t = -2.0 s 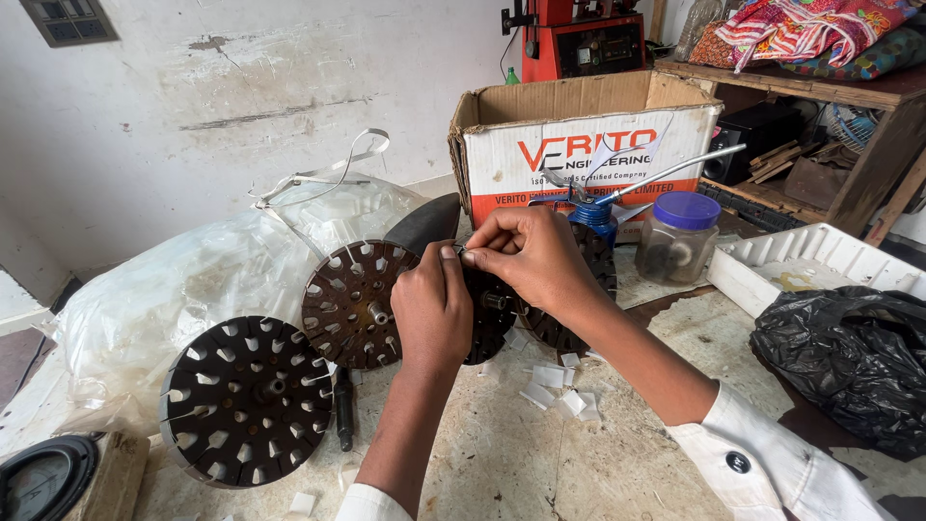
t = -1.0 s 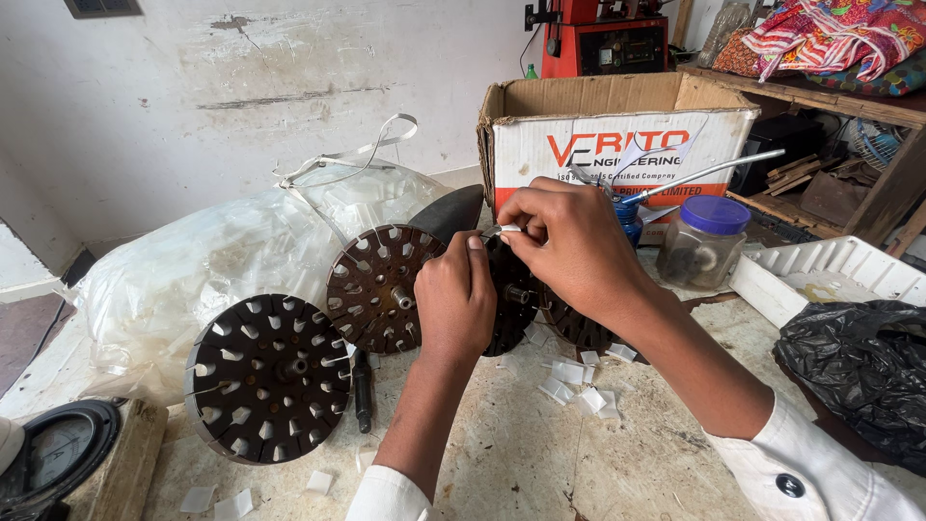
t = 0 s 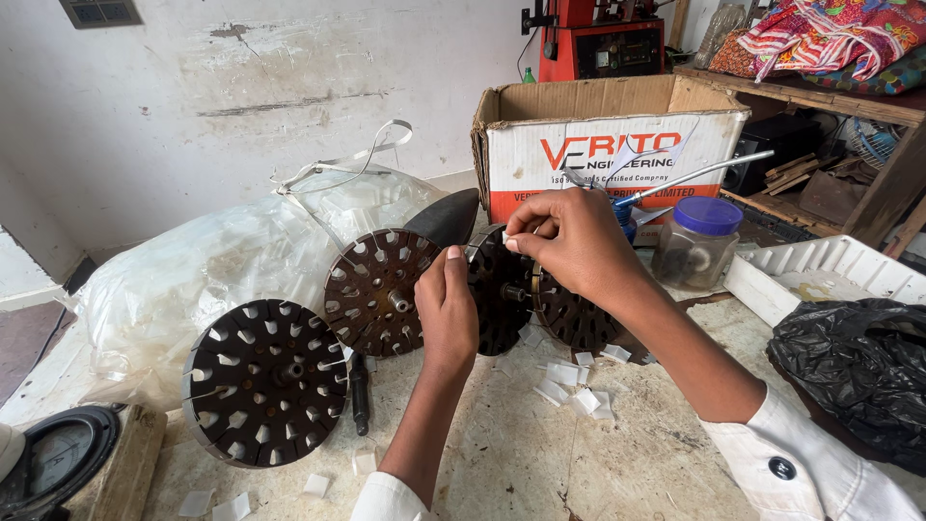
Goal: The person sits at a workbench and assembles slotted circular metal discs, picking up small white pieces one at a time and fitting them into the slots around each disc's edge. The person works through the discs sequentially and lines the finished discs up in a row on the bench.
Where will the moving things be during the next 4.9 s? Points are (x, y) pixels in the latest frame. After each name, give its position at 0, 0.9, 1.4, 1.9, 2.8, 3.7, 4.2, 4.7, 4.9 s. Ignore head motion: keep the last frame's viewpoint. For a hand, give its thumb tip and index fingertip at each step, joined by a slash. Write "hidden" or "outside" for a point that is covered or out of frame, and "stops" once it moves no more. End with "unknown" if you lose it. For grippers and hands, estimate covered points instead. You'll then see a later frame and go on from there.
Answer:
small white insulating piece: hidden hidden hidden hidden (513, 299) (481, 265) (478, 255) (486, 257) (476, 255)
left hand: (452, 247)/(462, 284) (459, 244)/(477, 264) (465, 241)/(480, 260) (460, 238)/(470, 272) (458, 242)/(470, 274) (454, 248)/(471, 275) (457, 245)/(476, 271) stops
right hand: (509, 241)/(511, 231) (487, 267)/(486, 255) (494, 261)/(494, 254) (555, 381)/(539, 375) (527, 304)/(528, 307) (480, 280)/(483, 264) (478, 267)/(477, 254) (485, 270)/(475, 250) (489, 267)/(492, 257)

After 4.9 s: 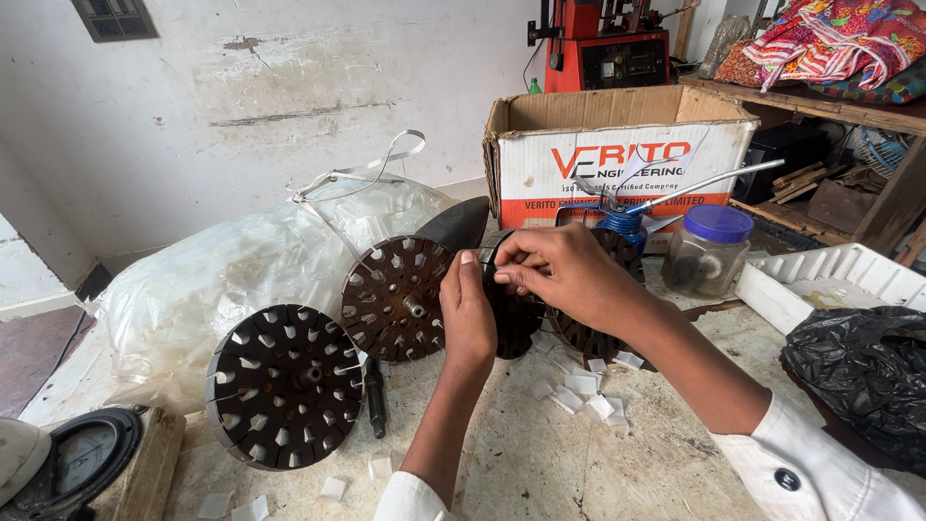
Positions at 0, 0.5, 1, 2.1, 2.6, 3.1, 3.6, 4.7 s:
dark slotted metal disc: (512, 304) (513, 305) (509, 306) (491, 295) (494, 299) (489, 289) (496, 296) (506, 302)
small white insulating piece: (488, 262) (488, 261) (481, 264) (466, 274) (467, 274) (460, 278) (474, 273) (472, 276)
left hand: (465, 254)/(490, 273) (467, 254)/(485, 278) (459, 256)/(496, 267) (437, 270)/(464, 285) (443, 261)/(469, 284) (439, 269)/(464, 292) (470, 270)/(477, 280) (517, 282)/(491, 276)
right hand: (501, 275)/(504, 264) (499, 266)/(504, 255) (495, 276)/(505, 267) (476, 312)/(470, 267) (479, 304)/(470, 262) (473, 309)/(465, 275) (490, 281)/(473, 259) (497, 275)/(486, 262)

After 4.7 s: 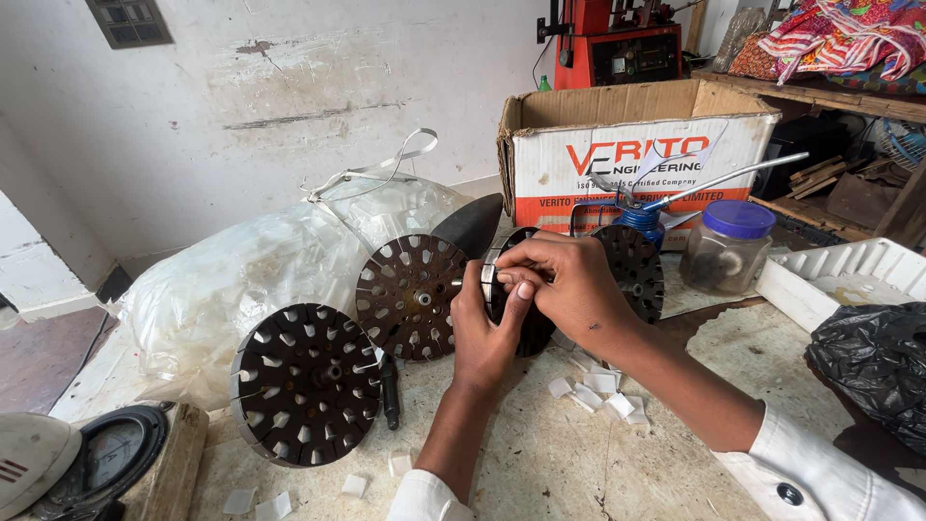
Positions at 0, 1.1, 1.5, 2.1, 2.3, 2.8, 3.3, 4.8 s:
dark slotted metal disc: (522, 300) (515, 297) (527, 302) (542, 303) stops
left hand: (533, 279)/(506, 274) (487, 264)/(480, 262) (488, 270)/(492, 260) (530, 277)/(508, 265) (525, 277)/(502, 262) (520, 294)/(500, 260) (514, 295)/(495, 262) (522, 285)/(501, 270)
right hand: (513, 273)/(502, 260) (507, 317)/(488, 237) (508, 284)/(494, 241) (522, 273)/(517, 246) (519, 272)/(516, 248) (522, 268)/(507, 241) (520, 275)/(507, 245) (527, 284)/(516, 237)

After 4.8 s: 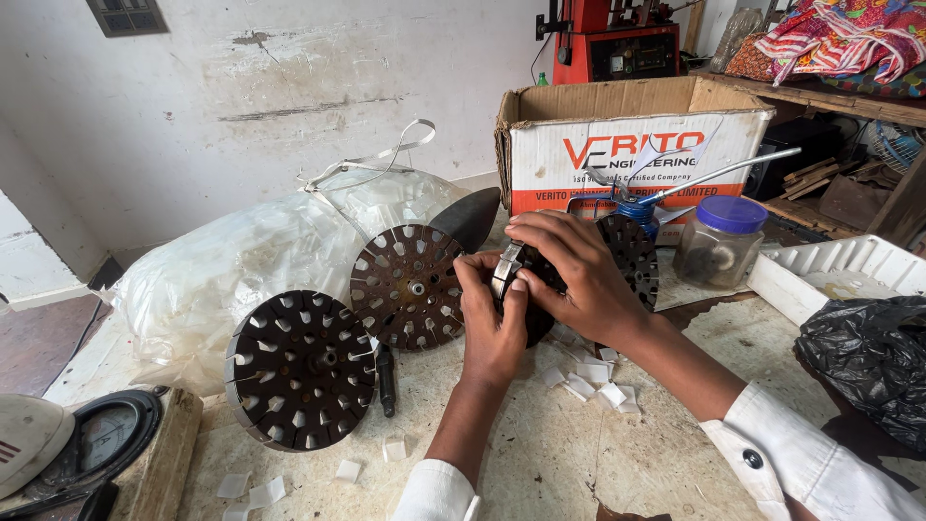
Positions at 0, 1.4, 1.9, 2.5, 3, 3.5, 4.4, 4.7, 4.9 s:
dark slotted metal disc: (532, 294) (539, 289) (527, 276) (515, 268) (512, 268) (490, 271) stops
left hand: (518, 277)/(497, 261) (525, 267)/(510, 256) (515, 266)/(501, 244) (474, 263)/(459, 238) (478, 270)/(483, 266) (478, 296)/(505, 312) (447, 308)/(463, 330) (453, 302)/(468, 337) (457, 306)/(469, 342)
right hand: (522, 275)/(512, 228) (533, 257)/(511, 233) (524, 260)/(504, 225) (506, 303)/(493, 247) (530, 277)/(511, 258) (501, 289)/(479, 285) (507, 302)/(493, 301) (494, 328)/(495, 315) (495, 343)/(487, 328)

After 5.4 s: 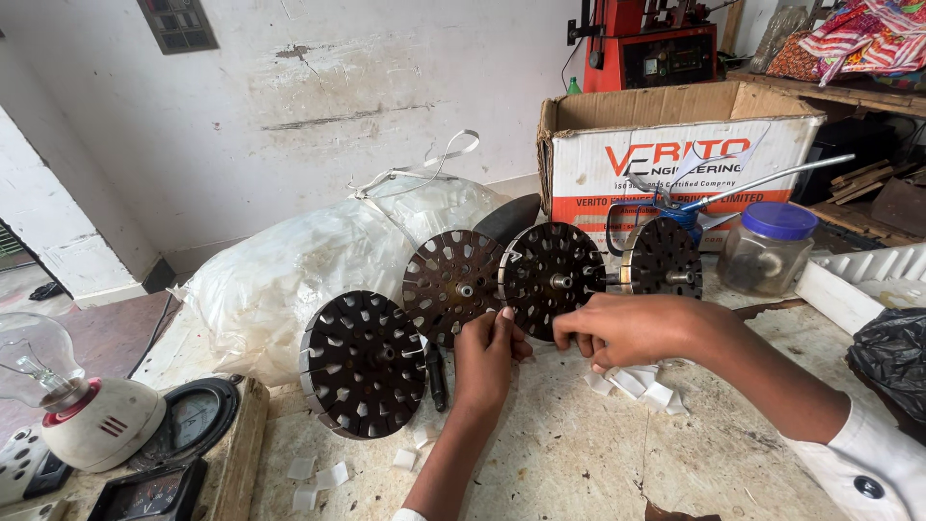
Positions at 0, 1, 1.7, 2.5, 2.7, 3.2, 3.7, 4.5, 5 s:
small white insulating piece: hidden hidden (531, 315) (523, 311) (529, 311) (524, 307) (513, 306) (527, 304) (553, 277)
left hand: (508, 308)/(521, 340) (509, 301)/(526, 338) (513, 301)/(547, 344) (509, 310)/(530, 322) (518, 307)/(537, 325) (522, 319)/(526, 310) (510, 305)/(515, 304) (516, 306)/(521, 296) (521, 309)/(479, 255)
right hand: (593, 371)/(569, 350) (596, 346)/(585, 323) (534, 313)/(542, 319) (528, 324)/(532, 308) (533, 323)/(532, 314) (530, 324)/(521, 297) (532, 324)/(504, 293) (530, 318)/(528, 298) (558, 280)/(555, 266)

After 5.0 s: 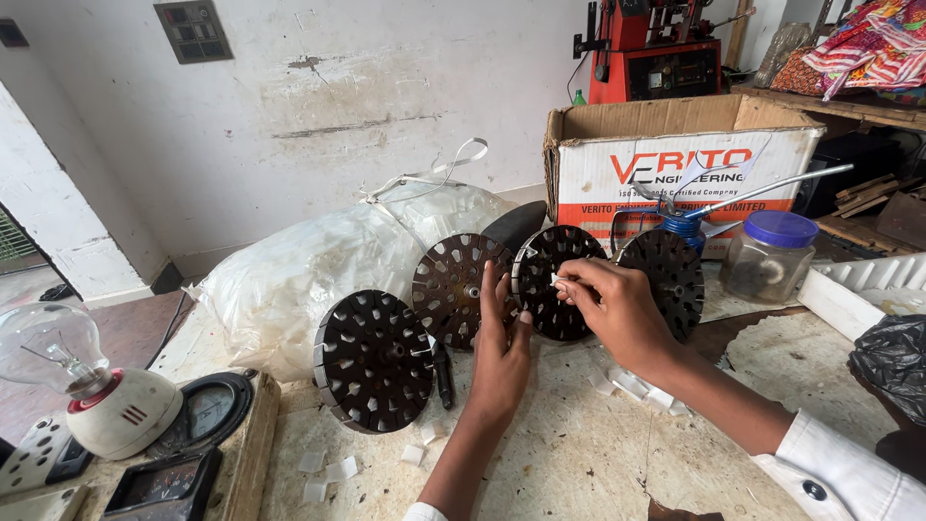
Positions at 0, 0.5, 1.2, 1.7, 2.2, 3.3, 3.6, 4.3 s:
dark slotted metal disc: (560, 284) (554, 283) (541, 287) (538, 290) (544, 289) (550, 287) (547, 289) (541, 291)
small white insulating piece: (558, 281) (549, 280) (553, 247) (531, 245) (543, 242) (531, 243) (532, 247) (530, 240)
left hand: (527, 312)/(486, 259) (532, 301)/(515, 271) (520, 294)/(504, 266) (517, 291)/(509, 257) (518, 294)/(500, 259) (521, 292)/(507, 256) stops
right hand: (563, 284)/(561, 271) (554, 282)/(550, 271) (554, 248)/(558, 242) (536, 247)/(541, 238) (533, 250)/(534, 243) (533, 249)/(537, 240) (529, 256)/(532, 239) (531, 243)/(543, 240)

